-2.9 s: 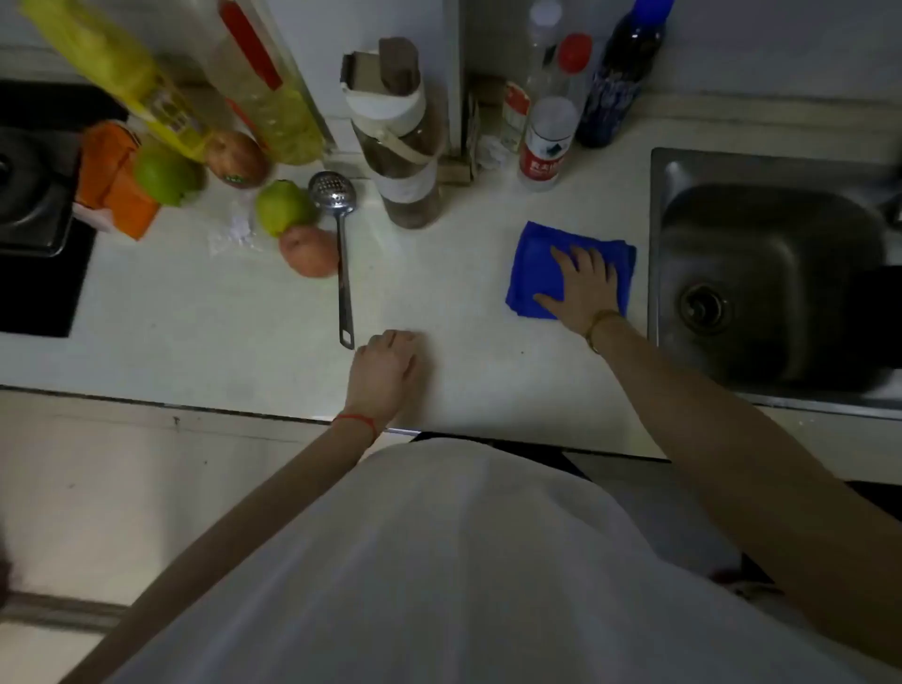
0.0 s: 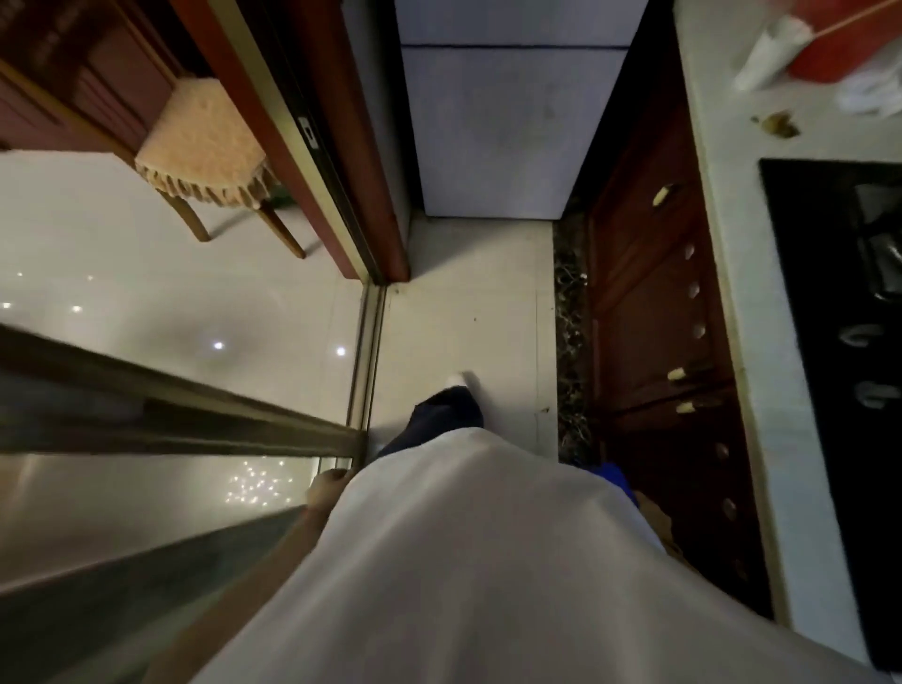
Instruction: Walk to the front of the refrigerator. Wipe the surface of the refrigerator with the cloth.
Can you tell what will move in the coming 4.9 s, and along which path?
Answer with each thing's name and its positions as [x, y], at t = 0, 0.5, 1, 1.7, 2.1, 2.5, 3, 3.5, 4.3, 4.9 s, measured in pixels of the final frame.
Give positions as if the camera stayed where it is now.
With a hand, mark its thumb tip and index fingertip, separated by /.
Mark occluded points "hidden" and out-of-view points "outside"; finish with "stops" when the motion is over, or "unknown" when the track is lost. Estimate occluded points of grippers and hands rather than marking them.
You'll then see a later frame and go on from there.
blue cloth: hidden [567, 281] [565, 128] outside outside outside outside outside outside outside

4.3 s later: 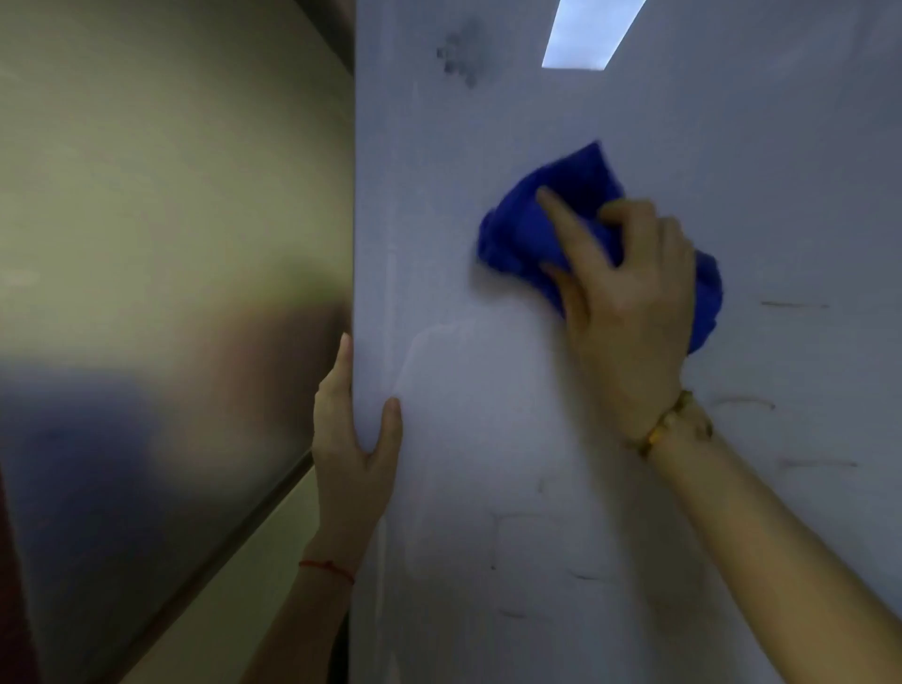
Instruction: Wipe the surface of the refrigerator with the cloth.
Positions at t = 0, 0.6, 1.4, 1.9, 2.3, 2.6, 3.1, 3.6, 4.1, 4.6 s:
blue cloth: [592, 244] [507, 535] [655, 350] [770, 314] [808, 330] [654, 461] [651, 607] [657, 598] [756, 520] [716, 447]
left hand: [391, 398]/[338, 343] [391, 438]/[339, 386] [392, 445]/[344, 394] [451, 407]/[410, 357] [478, 387]/[439, 338] stops
right hand: [573, 239]/[569, 188] [496, 539]/[458, 520] [645, 352]/[660, 304] [761, 313]/[784, 256] [789, 332]/[811, 274] [645, 449]/[611, 419] [638, 596]/[601, 571] [652, 590]/[621, 566] [750, 523]/[756, 479] [711, 445]/[698, 405]

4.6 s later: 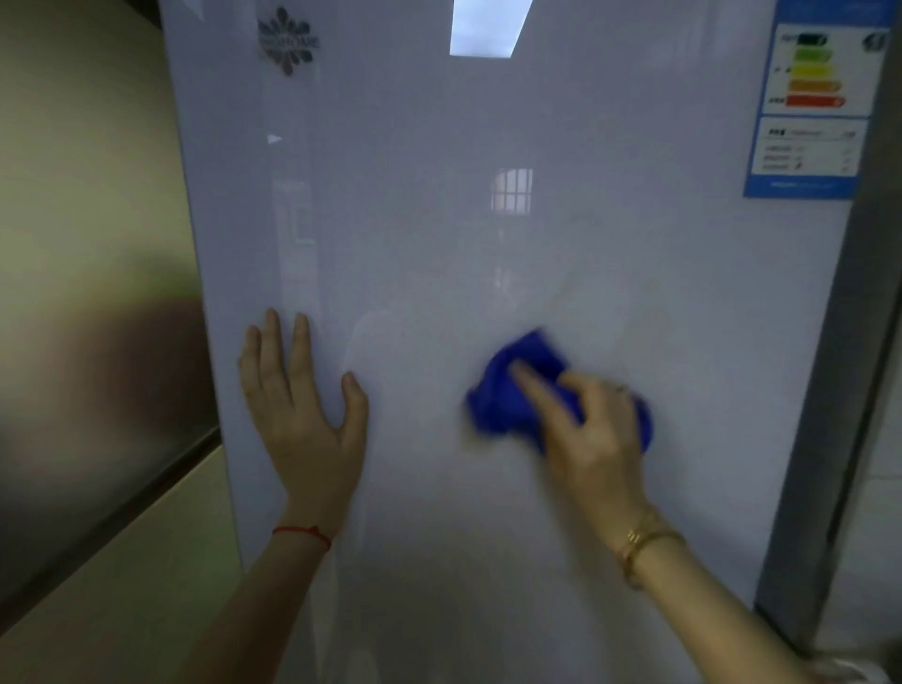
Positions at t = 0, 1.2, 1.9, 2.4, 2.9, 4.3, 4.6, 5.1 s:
blue cloth: [550, 396] [622, 428] [528, 548] outside outside outside outside outside
left hand: [339, 369]/[292, 323] [339, 452]/[303, 408] [335, 458]/[299, 416] [298, 681]/[286, 625] outside outside stops
right hand: [551, 396]/[530, 361] [628, 435]/[620, 399] [528, 546]/[490, 531] outside/[551, 648] outside outside outside outside

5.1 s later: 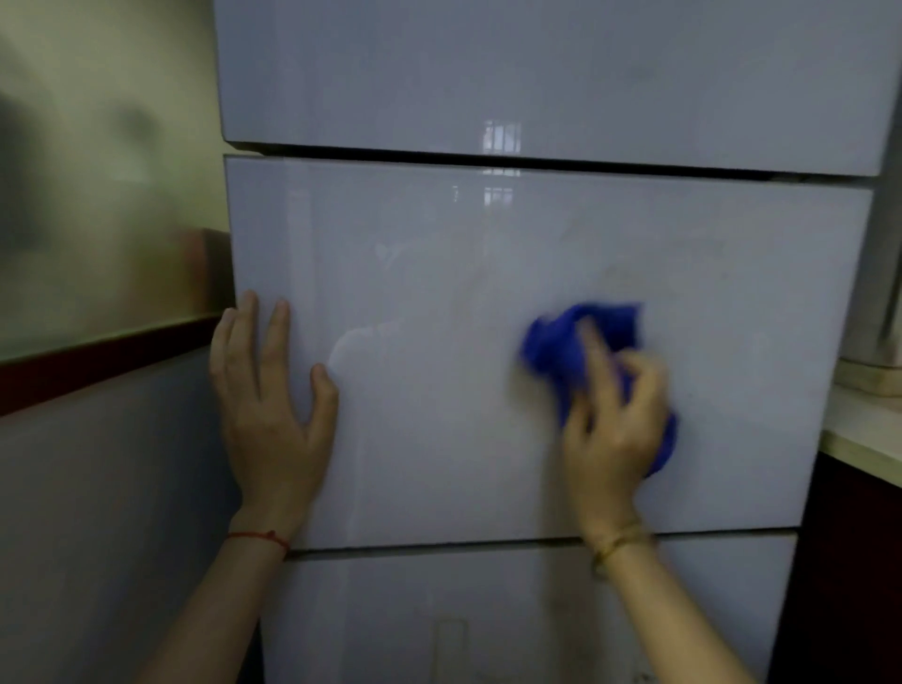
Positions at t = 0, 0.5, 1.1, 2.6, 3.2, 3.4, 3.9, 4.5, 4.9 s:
blue cloth: [599, 374] [559, 380] [518, 427] [494, 433] [548, 349] [500, 287] [592, 349] [523, 355] [527, 261]
right hand: [594, 380]/[596, 333] [560, 379]/[544, 340] [515, 422]/[481, 400] [498, 423]/[458, 406] [546, 349]/[527, 310] [498, 290]/[483, 244] [588, 358]/[590, 310] [528, 354]/[502, 318] [516, 257]/[516, 209]

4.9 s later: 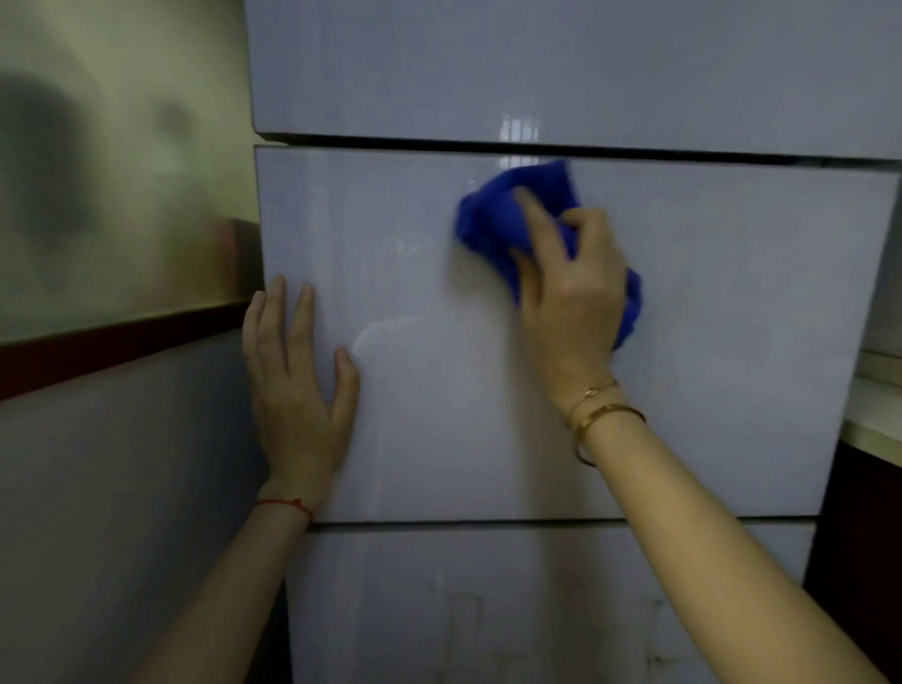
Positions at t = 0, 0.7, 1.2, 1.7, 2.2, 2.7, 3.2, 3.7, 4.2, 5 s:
blue cloth: [545, 244] [466, 564] [496, 584] [527, 619] [560, 597] [555, 627] [597, 644] outside outside [567, 651]
left hand: [333, 340]/[296, 288] [350, 616]/[328, 574] [344, 619]/[320, 582] [357, 634]/[328, 601] [359, 634]/[330, 600] [360, 635]/[329, 600] [367, 633]/[328, 602] [406, 625]/[374, 590] stops
right hand: [534, 241]/[535, 192] [467, 562]/[444, 540] [493, 579]/[479, 568] [534, 614]/[517, 601] [544, 595]/[532, 575] [550, 617]/[534, 606] [601, 640]/[584, 621] [629, 678]/[607, 660] outside [572, 644]/[561, 615]

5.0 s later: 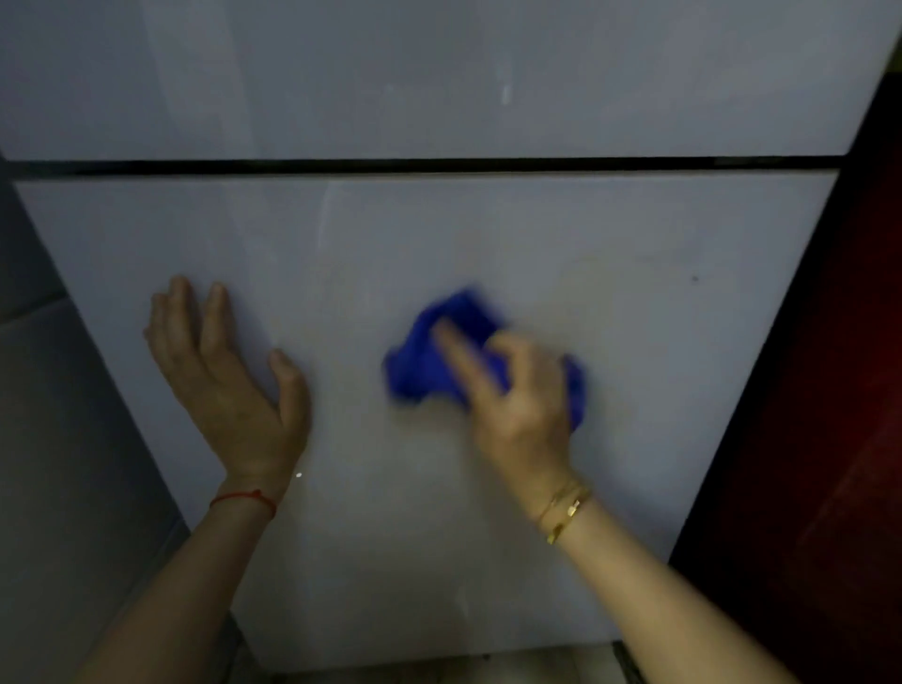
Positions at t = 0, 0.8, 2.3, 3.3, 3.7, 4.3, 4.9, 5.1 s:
blue cloth: [479, 360] [517, 222] [580, 277] [640, 357] [560, 484] [530, 285] [478, 233] [393, 441]
left hand: [272, 347]/[211, 290] [270, 346]/[207, 293] [266, 353]/[214, 291] [264, 357]/[208, 296] [266, 358]/[207, 294] [256, 353]/[199, 295] [246, 354]/[192, 295] [246, 356]/[192, 295]
right hand: [488, 354]/[473, 316] [534, 232]/[512, 173] [595, 295]/[601, 226] [654, 365]/[657, 306] [572, 481]/[534, 454] [535, 295]/[508, 240] [495, 251]/[481, 186] [388, 431]/[340, 423]

